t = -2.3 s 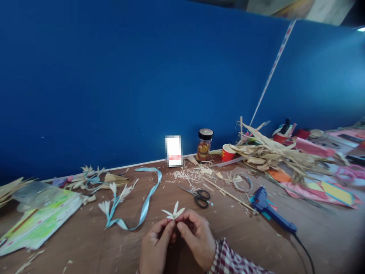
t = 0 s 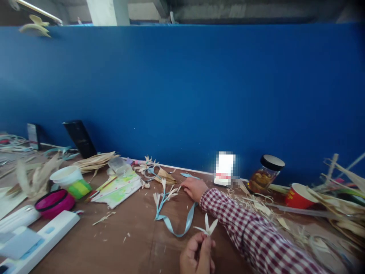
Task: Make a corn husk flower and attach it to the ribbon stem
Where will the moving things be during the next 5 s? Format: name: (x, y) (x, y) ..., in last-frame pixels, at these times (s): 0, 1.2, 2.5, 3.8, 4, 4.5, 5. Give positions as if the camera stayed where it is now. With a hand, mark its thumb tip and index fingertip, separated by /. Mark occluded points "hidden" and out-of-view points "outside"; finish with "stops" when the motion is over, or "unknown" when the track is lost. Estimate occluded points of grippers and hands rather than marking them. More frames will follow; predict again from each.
small corn husk flower: (208, 230) (223, 242) (234, 246) (242, 253) (243, 253) (244, 249) (240, 247)
corn husk petal: hidden (227, 252) (241, 247) (247, 250) (248, 252) (251, 252) (243, 245)
left hand: (210, 236)/(210, 239) (226, 253)/(224, 250) (236, 259)/(233, 261) (241, 263)/outside (241, 266)/(240, 272) (239, 263)/(237, 262) (239, 263)/(238, 265)
right hand: (186, 188)/(182, 188) (239, 260)/(236, 260) (239, 271)/outside (251, 266)/(244, 268) (251, 267)/(246, 268) (253, 264)/(249, 263) (249, 261)/(242, 257)

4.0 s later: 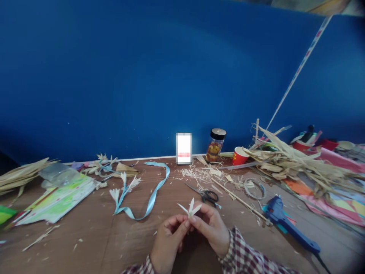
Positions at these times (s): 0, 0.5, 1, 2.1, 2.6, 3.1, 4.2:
small corn husk flower: (190, 211) (191, 208) (189, 207) hidden hidden (188, 205) (248, 194)
blue hot glue gun: (282, 218) (282, 218) (282, 218) (288, 219) (305, 214) (311, 206) (284, 220)
light blue paper square: (272, 217) (272, 217) (272, 217) (272, 217) (288, 209) (291, 203) (261, 213)
right hand: (192, 217)/(191, 220) (193, 215)/(193, 216) (192, 214)/(189, 214) (286, 226)/(287, 220) (313, 227)/(312, 220) (327, 223)/(321, 213) (306, 246)/(301, 230)

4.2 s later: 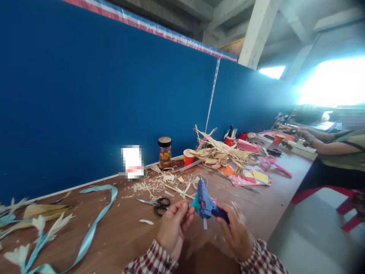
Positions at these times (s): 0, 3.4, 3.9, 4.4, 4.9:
small corn husk flower: (184, 193) (125, 217) stops
blue hot glue gun: (208, 204) (139, 224) (138, 224) (136, 225) (134, 227)
light blue paper square: (196, 204) (184, 217) stops
left hand: (188, 203)/(187, 203) (124, 228)/(128, 230) stops
right hand: (220, 217)/(217, 206) (155, 234)/(153, 236) (155, 234)/(154, 240) unknown

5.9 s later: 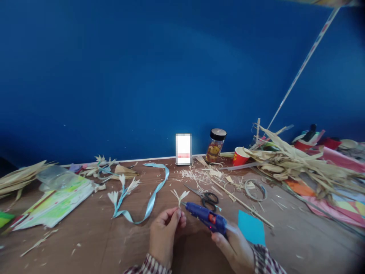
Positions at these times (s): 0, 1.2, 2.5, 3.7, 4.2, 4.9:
small corn husk flower: (180, 199) (180, 199) (177, 197) (178, 197) (172, 195) (177, 199)
blue hot glue gun: (209, 218) (209, 219) (210, 218) hidden (253, 205) (271, 200)
left hand: (181, 209)/(182, 211) (181, 211)/(182, 212) (178, 208)/(180, 211) (180, 209)/(182, 211) (178, 210)/(175, 206) (183, 215)/(178, 209)

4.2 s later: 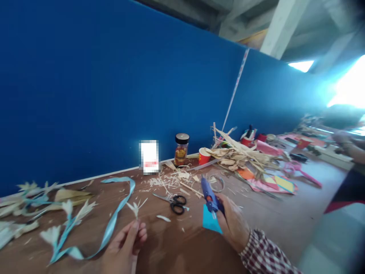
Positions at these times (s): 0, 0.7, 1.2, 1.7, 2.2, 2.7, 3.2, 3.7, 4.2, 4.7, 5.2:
small corn husk flower: (136, 210) (141, 213) (138, 211) (130, 214) (146, 217) (150, 220) (151, 220) (151, 219) (150, 219) (149, 220) (147, 219)
corn husk petal: (164, 218) (164, 218) (164, 218) (159, 220) (152, 223) (150, 216) hidden hidden hidden hidden hidden
blue hot glue gun: (211, 199) (226, 190) stops
left hand: (142, 225)/(139, 222) (147, 228)/(143, 223) (141, 224)/(140, 220) (135, 226)/(134, 222) (150, 229)/(147, 226) (152, 230)/(153, 228) (152, 230)/(154, 228) (153, 231)/(153, 229) (151, 230)/(153, 230) (150, 231)/(152, 233) (148, 230)/(150, 228)
right hand: (218, 210)/(214, 196) (231, 196)/(228, 183) (196, 251)/(189, 249) (164, 215)/(164, 216) (154, 217)/(156, 218) (155, 217)/(156, 220) (156, 217)/(156, 220) (156, 217)/(157, 220) (154, 218)/(155, 221) (153, 219)/(155, 220) (149, 226)/(151, 217)

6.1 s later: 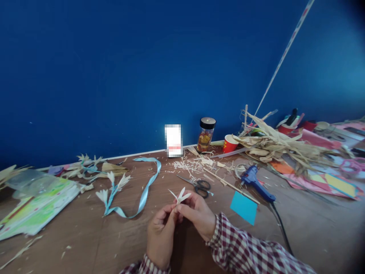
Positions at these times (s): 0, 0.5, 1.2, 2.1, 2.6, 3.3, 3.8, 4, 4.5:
left hand: (179, 209)/(181, 206) (178, 209)/(181, 208) (180, 206)/(181, 206) (180, 206)/(172, 208) (179, 205)/(177, 205) stops
right hand: (176, 207)/(178, 203) (177, 206)/(178, 204) (180, 201)/(179, 196) (183, 199)/(184, 186) (183, 199)/(183, 189) (181, 202)/(184, 188) stops

